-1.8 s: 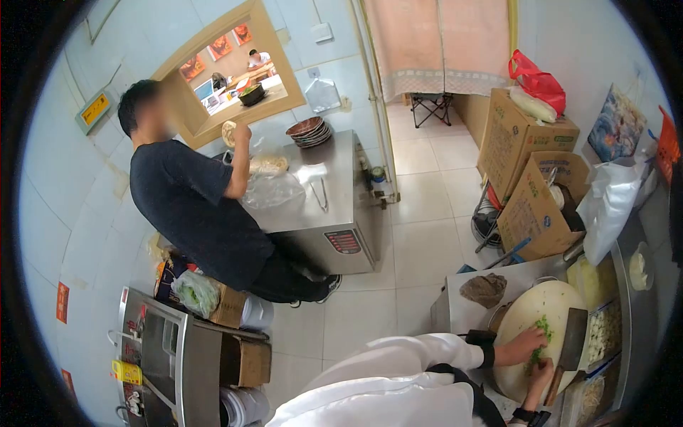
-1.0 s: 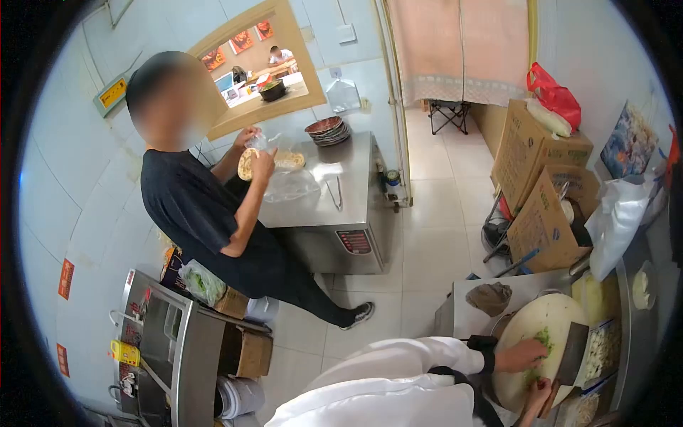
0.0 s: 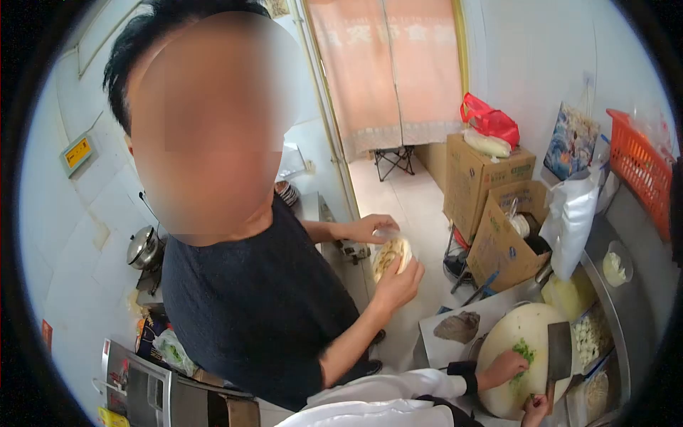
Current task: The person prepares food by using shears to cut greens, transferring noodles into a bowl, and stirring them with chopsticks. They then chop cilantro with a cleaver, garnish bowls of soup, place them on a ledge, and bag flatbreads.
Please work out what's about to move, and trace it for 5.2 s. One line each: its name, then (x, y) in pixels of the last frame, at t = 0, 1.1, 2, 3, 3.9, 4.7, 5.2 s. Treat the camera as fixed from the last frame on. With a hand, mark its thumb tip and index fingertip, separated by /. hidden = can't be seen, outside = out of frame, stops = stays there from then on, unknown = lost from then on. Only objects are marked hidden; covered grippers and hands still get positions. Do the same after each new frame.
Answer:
left hand: (518, 373)/(524, 366) (523, 373)/(524, 370) (516, 382)/(522, 379) (503, 403)/(513, 400) (500, 403)/(509, 402) outside unknown

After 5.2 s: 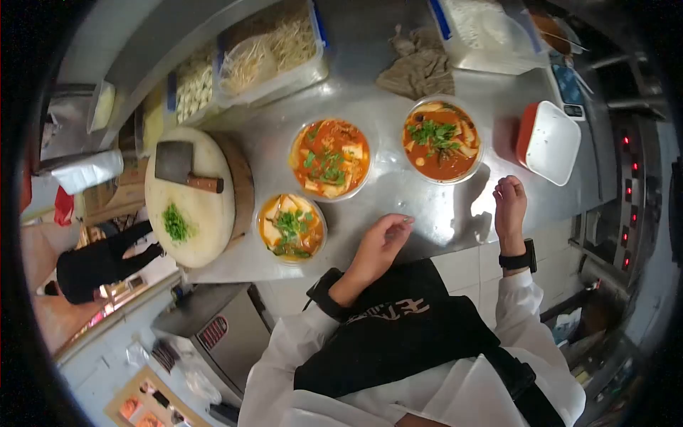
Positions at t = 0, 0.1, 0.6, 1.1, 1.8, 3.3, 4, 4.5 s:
plastic bowl of red soup with quail egg: (441, 140) (441, 140) (439, 140) (439, 141) (433, 132) (245, 359) outside outside
left hand: (406, 234)/(408, 222) (407, 228)/(408, 216) (403, 163)/(397, 151) (435, 182)/(414, 166) (433, 199)/(455, 194) (245, 364)/(245, 365) outside outside
right hand: (508, 181)/(506, 179) (498, 176)/(497, 175) (484, 136)/(478, 128) (482, 143)/(479, 134) (438, 217)/(423, 197) (257, 334)/(255, 327) outside/(138, 425) (144, 426)/(142, 421)

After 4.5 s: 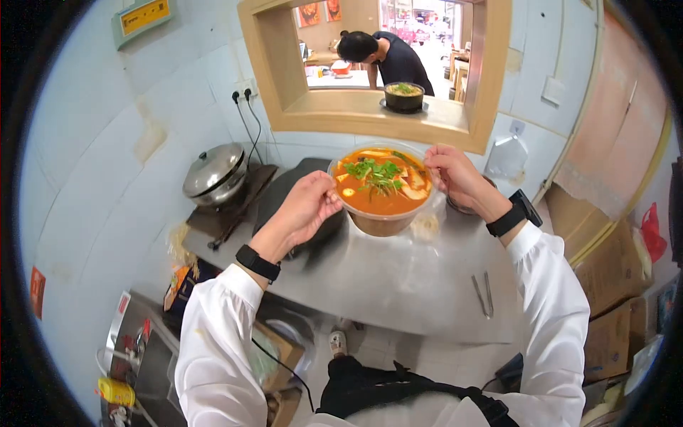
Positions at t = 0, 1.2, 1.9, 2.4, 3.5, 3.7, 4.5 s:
plastic bowl of red soup with quail egg: (381, 186) (371, 150) (354, 148) stops
left hand: (333, 179)/(334, 182) (344, 152)/(343, 152) (336, 143)/(335, 147) (415, 291)/(446, 291) outside outside outside
right hand: (428, 159)/(431, 160) (397, 138)/(398, 137) (395, 155)/(389, 150) (473, 312)/(465, 302) outside outside outside

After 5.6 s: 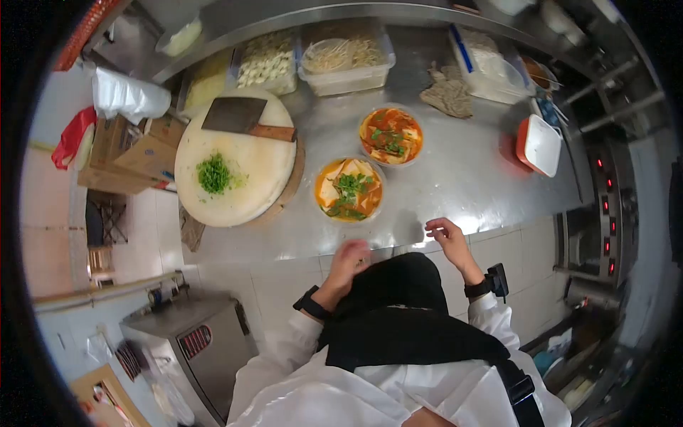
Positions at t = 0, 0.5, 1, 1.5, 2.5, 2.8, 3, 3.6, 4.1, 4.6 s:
plastic bowl of red noodle soup: (391, 136) (391, 136) (390, 139) (408, 139) (212, 402) outside outside outside outside outside
left hand: (357, 247)/(361, 242) (333, 190)/(328, 182) (402, 163)/(383, 162) (409, 159)/(385, 154) outside/(204, 414) outside outside outside outside outside
right hand: (432, 231)/(428, 225) (421, 149)/(417, 153) (404, 102)/(395, 100) (429, 115)/(410, 106) (203, 389)/(185, 370) (158, 417)/(152, 412) (139, 421)/(136, 419) outside outside (119, 420)/(119, 420)

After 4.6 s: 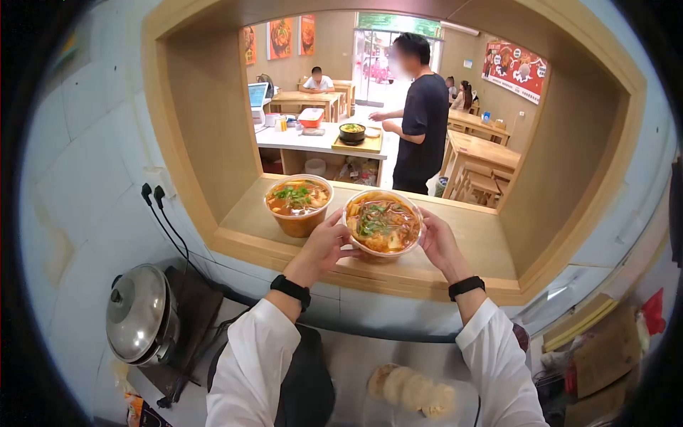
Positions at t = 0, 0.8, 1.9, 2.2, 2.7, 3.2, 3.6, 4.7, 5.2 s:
left hand: (351, 232)/(351, 209) (374, 320)/(385, 303) unknown
right hand: (426, 219)/(414, 208) (434, 281)/(424, 262) unknown

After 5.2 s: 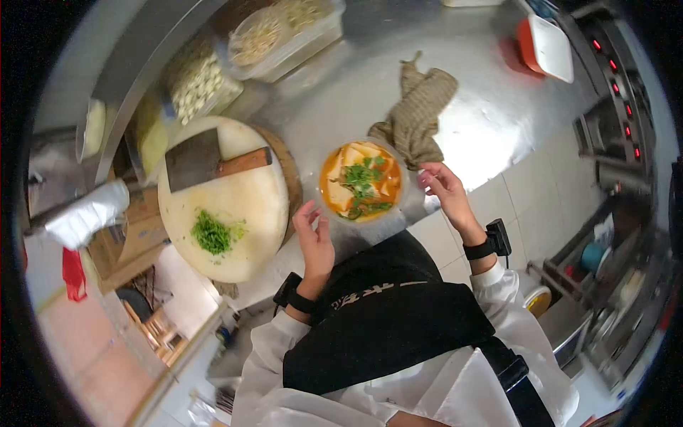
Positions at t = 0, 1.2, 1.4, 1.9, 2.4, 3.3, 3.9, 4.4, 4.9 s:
plastic bowl of orange soup with tofu slices: (361, 181) (358, 235) (406, 215) (446, 187) (417, 191) (321, 210) (336, 203) (336, 203) hidden
left hand: (323, 217)/(313, 201) (347, 291)/(356, 290) (400, 282)/(407, 277) (465, 242)/(472, 236) (427, 247)/(430, 242) (330, 256)/(329, 250) (508, 112)/(497, 105) (522, 112)/(515, 106) (487, 21)/(481, 24)
right hand: (428, 180)/(425, 167) (378, 179)/(383, 175) (394, 169)/(398, 164) (412, 135)/(415, 134) (389, 144)/(395, 140) (299, 172)/(303, 171) (511, 121)/(502, 132) (528, 71)/(520, 78) outside

